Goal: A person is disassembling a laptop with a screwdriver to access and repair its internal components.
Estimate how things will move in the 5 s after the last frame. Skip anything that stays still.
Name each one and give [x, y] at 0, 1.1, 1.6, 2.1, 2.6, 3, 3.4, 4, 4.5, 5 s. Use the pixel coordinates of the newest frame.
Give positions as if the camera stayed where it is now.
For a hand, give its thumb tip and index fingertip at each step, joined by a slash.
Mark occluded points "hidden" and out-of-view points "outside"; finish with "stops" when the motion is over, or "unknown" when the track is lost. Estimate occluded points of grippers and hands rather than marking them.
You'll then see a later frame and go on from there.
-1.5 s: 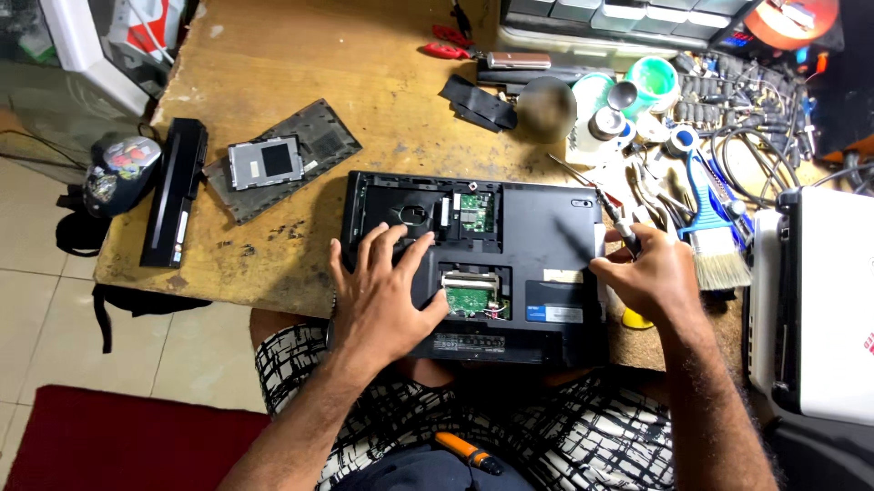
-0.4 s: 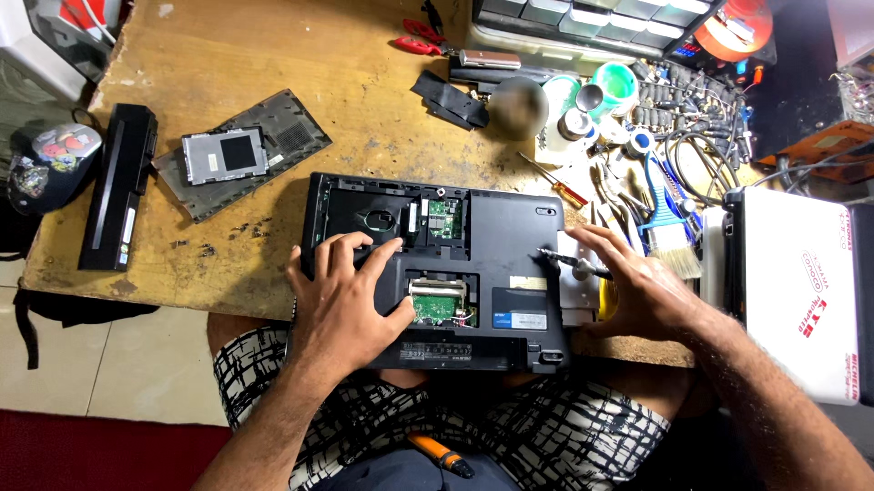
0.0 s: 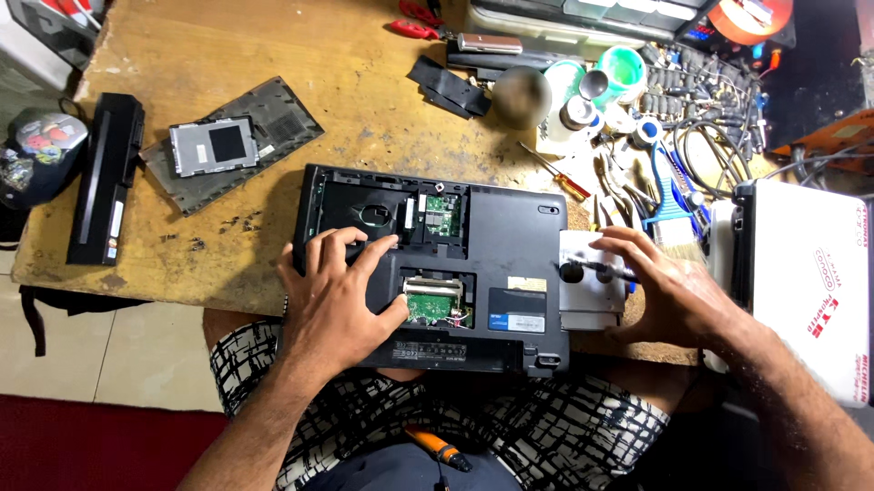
black ASUS laptop: [432, 270] [428, 268] [454, 275] [454, 267] [450, 268] [441, 251] [459, 245] [449, 176] [471, 223] [459, 230]
black and silver screwdriver: [601, 269] [711, 240] [404, 151] [492, 154] [552, 155] [589, 260] [670, 289] [803, 261] [770, 241] [745, 203]
silver drive caddy with round holes: [593, 281] [656, 240] [374, 144] [206, 88] [220, 86] stops
left hand: [401, 300]/[392, 242] [399, 297]/[390, 242] [407, 295]/[399, 236] [380, 277]/[385, 239] [333, 248]/[300, 188] [308, 175]/[302, 173] [326, 159]/[301, 189] [240, 173]/[222, 141] [251, 283]/[234, 176] [320, 229]/[250, 185]
right hand: [610, 344]/[597, 247] [694, 324]/[703, 237] [398, 244]/[407, 140] [186, 160]/[238, 86] [535, 165]/[543, 165] [560, 271]/[567, 263] [595, 278]/[620, 250] [745, 257]/[709, 206] [686, 266]/[693, 231] [683, 250]/[651, 230]

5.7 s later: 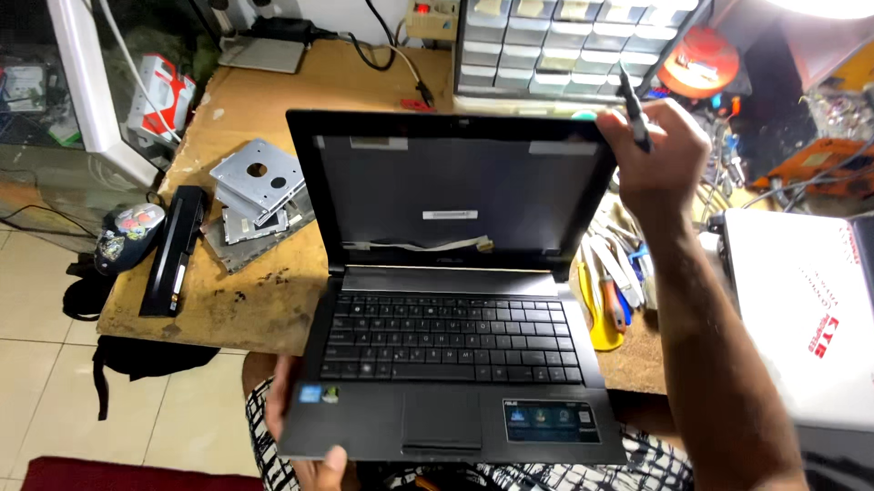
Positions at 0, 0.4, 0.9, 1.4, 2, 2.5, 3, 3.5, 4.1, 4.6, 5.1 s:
black ASUS laptop: [448, 284] [449, 282] [448, 252] [465, 250] stops
black and silver screwdriver: [634, 109] [607, 90] [607, 54] [548, 140] [306, 318] [322, 277] stops
laptop keyboard with silver backing: [451, 338] [449, 351] [453, 317] [469, 321] [463, 317] [463, 317] [463, 317] [463, 317] [463, 317] [466, 317] [470, 313]
utility knife with orange label: [621, 276] [621, 276] hidden hidden hidden [609, 261] [610, 250] [426, 279] hidden hidden hidden
laptop palm rest cover with touchpad: [451, 389] [449, 401] [453, 365] [469, 364] stops
left hand: [340, 450]/[279, 370] [355, 451]/[321, 407] [370, 411]/[328, 374] [343, 405]/[315, 369] [306, 324]/[315, 317] [333, 280]/[316, 273] [373, 316]/[369, 296] [365, 313]/[360, 285] [365, 296]/[357, 261] [424, 285]/[417, 280] [456, 281]/[448, 281]
right hand: [602, 114]/[621, 130] [583, 95]/[601, 117] [585, 57]/[617, 85] [550, 180]/[541, 220] [343, 384]/[346, 317] [603, 274]/[611, 271] [616, 257]/[616, 251] [405, 272]/[409, 273] [389, 269]/[394, 274] [487, 271]/[489, 277] [540, 266]/[543, 267]

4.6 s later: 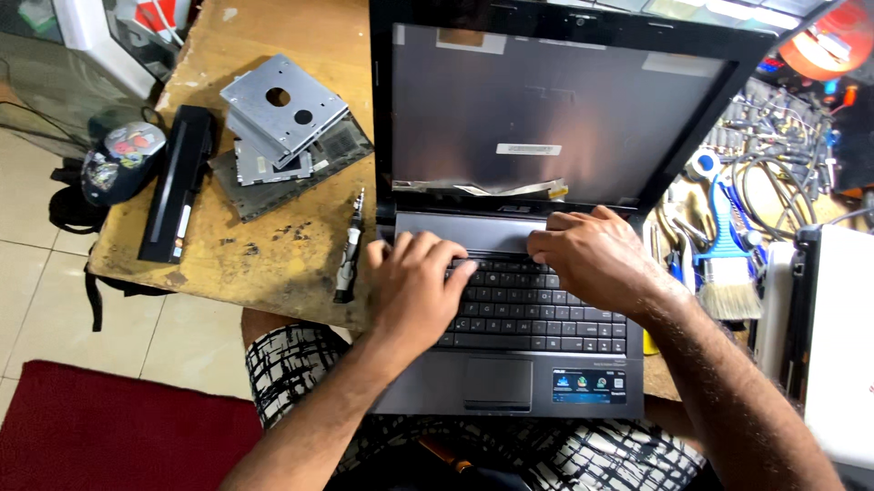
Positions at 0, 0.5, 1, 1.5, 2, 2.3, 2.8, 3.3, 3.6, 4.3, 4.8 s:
laptop keyboard with silver backing: [512, 306] [515, 300] [527, 355] [509, 376] [510, 364] [510, 364] [510, 364] [503, 374] [361, 223] [294, 83] [270, 115]
utility knife with orange label: hidden hidden [678, 400] [592, 339] [538, 315] [536, 318] [561, 333] [613, 366] [647, 366] [573, 341] [536, 324]
left hand: [472, 267]/[462, 258] [509, 267]/[496, 263] [448, 349]/[447, 343] [403, 406]/[445, 387] [471, 307]/[472, 300] [473, 308]/[478, 301] [486, 337]/[479, 305] [447, 438]/[465, 356] [319, 364]/[263, 287] [312, 156]/[261, 118] [470, 297]/[470, 295]
right hand: [544, 258]/[544, 265] [602, 258]/[604, 259] [643, 385]/[637, 381] [564, 337]/[555, 326] [522, 308]/[510, 297] [525, 311]/[508, 299] [539, 319]/[525, 300] [586, 332]/[586, 321] [625, 332]/[624, 327] [543, 330]/[553, 321] [521, 314]/[515, 296]

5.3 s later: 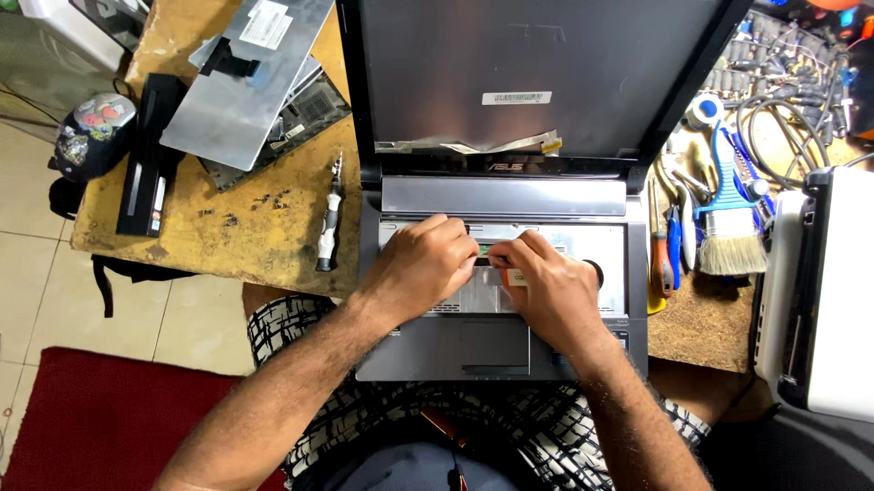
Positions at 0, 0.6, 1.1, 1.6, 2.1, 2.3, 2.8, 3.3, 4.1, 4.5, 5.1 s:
black ASUS laptop: [505, 188] [505, 188] [505, 188] [505, 188] [499, 196] [497, 197] [494, 202] [490, 202] [495, 199] stops
utility knife with orange label: [513, 277] [702, 232] [691, 260] stops
laptop palm rest cover with touchpad: [503, 281] [503, 281] [503, 281] [503, 281] [490, 292] [489, 292] [485, 301] [485, 295] [492, 292] [493, 292] [498, 287]
left hand: [470, 257]/[460, 263] [455, 272]/[459, 265] [447, 270]/[446, 259] [354, 325]/[354, 301] [366, 387]/[350, 324] [365, 384]/[351, 323] [357, 389]/[349, 326] [355, 383]/[348, 334] [362, 390]/[375, 342] [363, 384]/[379, 344] [370, 376]/[366, 333]
right hand: [509, 284]/[497, 258] [707, 233]/[710, 218] [550, 275]/[563, 256] [540, 283]/[542, 277] [407, 391]/[406, 344] [410, 393]/[405, 341] [413, 395]/[405, 345] [398, 396]/[399, 351] [372, 368]/[357, 347] [368, 373]/[359, 353] [370, 369]/[372, 352]

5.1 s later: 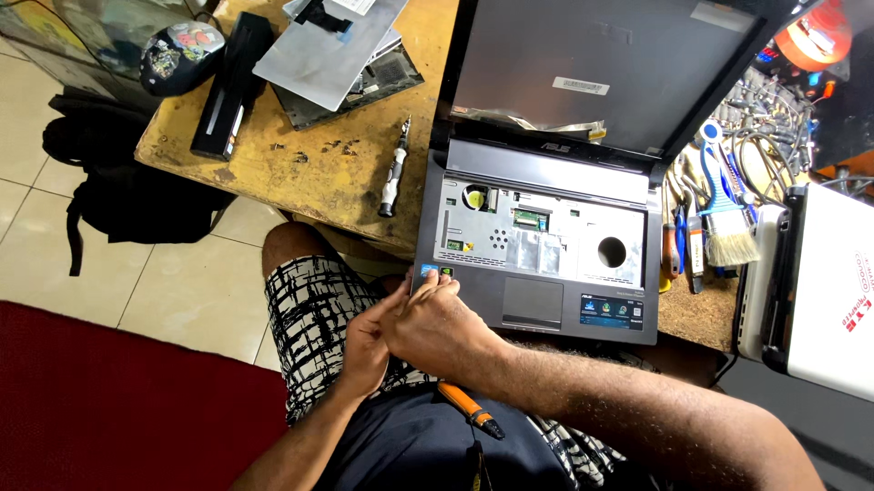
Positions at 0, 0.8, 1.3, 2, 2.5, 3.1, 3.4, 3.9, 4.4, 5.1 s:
black ASUS laptop: [552, 166] [556, 164] [552, 178] [544, 175] [549, 177] [550, 180] [548, 171] [580, 169] stops
laptop palm rest cover with touchpad: [541, 245] [543, 243] [541, 258] [539, 255] [539, 256] [541, 262] [545, 253] [559, 252] [550, 257] [546, 272]
left hand: [411, 319]/[408, 282] [414, 306]/[415, 254] [414, 301]/[428, 277] [408, 313]/[431, 272] [405, 312]/[428, 273] [417, 318]/[430, 271] [415, 289]/[423, 263] [435, 273]/[450, 261] [439, 278]/[453, 270] [430, 304]/[460, 293]
right hand: [415, 310]/[417, 296] [422, 300]/[412, 292] [391, 310]/[401, 321] [399, 342]/[394, 326] [390, 328]/[395, 332] [380, 331]/[390, 325] [392, 342]/[396, 321] [425, 380]/[418, 378] [552, 379]/[575, 348] [586, 350]/[597, 327]

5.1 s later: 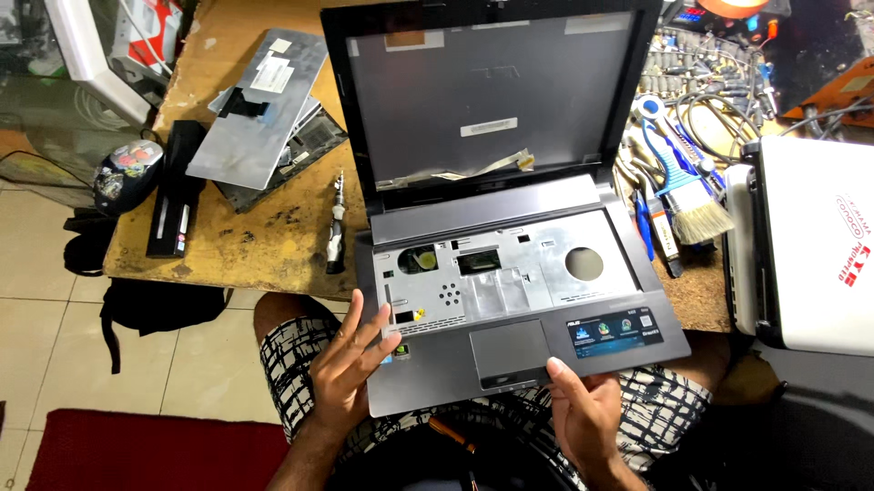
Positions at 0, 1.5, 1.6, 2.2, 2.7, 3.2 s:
laptop palm rest cover with touchpad: [505, 289] [512, 292] [513, 291] [536, 308] [514, 166] [462, 194]
left hand: [372, 355]/[400, 338] [393, 359]/[426, 356] [412, 360]/[432, 355] [392, 409]/[392, 400] [280, 273]/[297, 288] [294, 307]/[158, 240]
right hand: [553, 364]/[562, 337] [519, 286]/[510, 264] [527, 286]/[511, 263] [835, 290]/[814, 280] [604, 274]/[650, 240] [546, 265]/[591, 207]

